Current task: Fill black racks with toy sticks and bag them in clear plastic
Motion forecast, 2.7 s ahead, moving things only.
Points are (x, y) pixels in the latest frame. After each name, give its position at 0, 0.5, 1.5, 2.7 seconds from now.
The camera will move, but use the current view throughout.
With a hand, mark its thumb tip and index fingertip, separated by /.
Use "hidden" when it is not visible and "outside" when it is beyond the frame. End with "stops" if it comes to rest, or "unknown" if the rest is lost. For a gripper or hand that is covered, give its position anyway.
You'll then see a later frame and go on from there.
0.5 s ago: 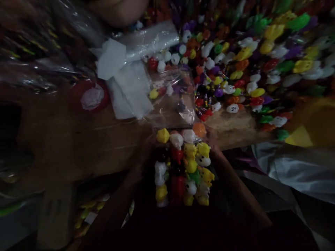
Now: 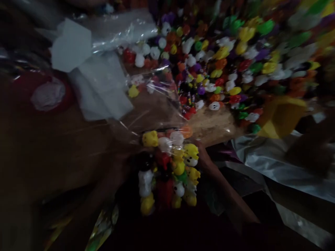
black rack of colorful toy sticks: (169, 171) (166, 165) (166, 164) (168, 125)
clear plastic bag: (154, 112) (148, 107) (159, 113) (169, 112)
left hand: (139, 155)/(144, 159) (134, 145)/(135, 138) (133, 168)/(131, 172) (143, 160)/(143, 157)
right hand: (180, 151)/(180, 153) (189, 133)/(187, 129) (200, 160)/(193, 161) (180, 158)/(183, 157)

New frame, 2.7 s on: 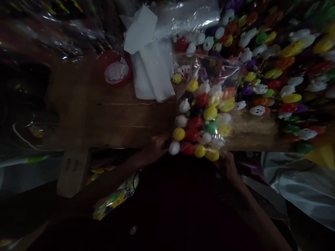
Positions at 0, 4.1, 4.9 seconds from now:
black rack of colorful toy sticks: (202, 120) hidden (198, 87)
clear plastic bag: (207, 108) hidden (206, 101)
left hand: (172, 145)/(172, 142) (116, 158)/(124, 161) (115, 56)/(117, 57)
right hand: (205, 154)/(207, 154) (143, 143)/(134, 138) (140, 141)/(133, 130)

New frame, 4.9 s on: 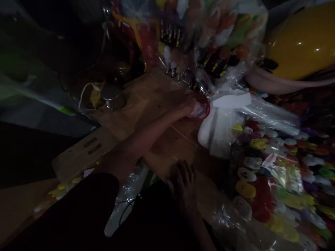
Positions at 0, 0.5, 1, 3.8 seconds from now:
left hand: (202, 101)/(202, 102) (195, 108)/(194, 108) unknown
right hand: (170, 179)/(174, 166) (172, 181)/(173, 169) (209, 237)/(221, 209) outside

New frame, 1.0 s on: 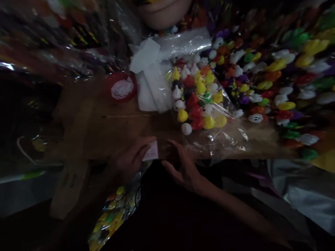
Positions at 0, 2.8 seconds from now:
right hand: (164, 161)/(166, 139) (327, 181)/(315, 152)

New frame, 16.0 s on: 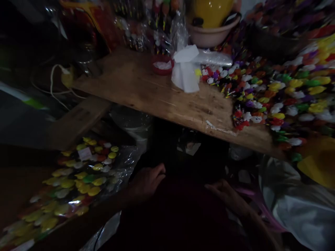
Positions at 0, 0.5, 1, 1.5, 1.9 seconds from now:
left hand: (164, 171)/(165, 173) (172, 158)/(176, 153) (179, 147)/(183, 146) (189, 105)/(186, 91) (190, 103)/(191, 91)
right hand: (205, 182)/(219, 198) (199, 167)/(200, 173) (196, 146)/(191, 147) (213, 123)/(211, 129) (217, 113)/(214, 120)

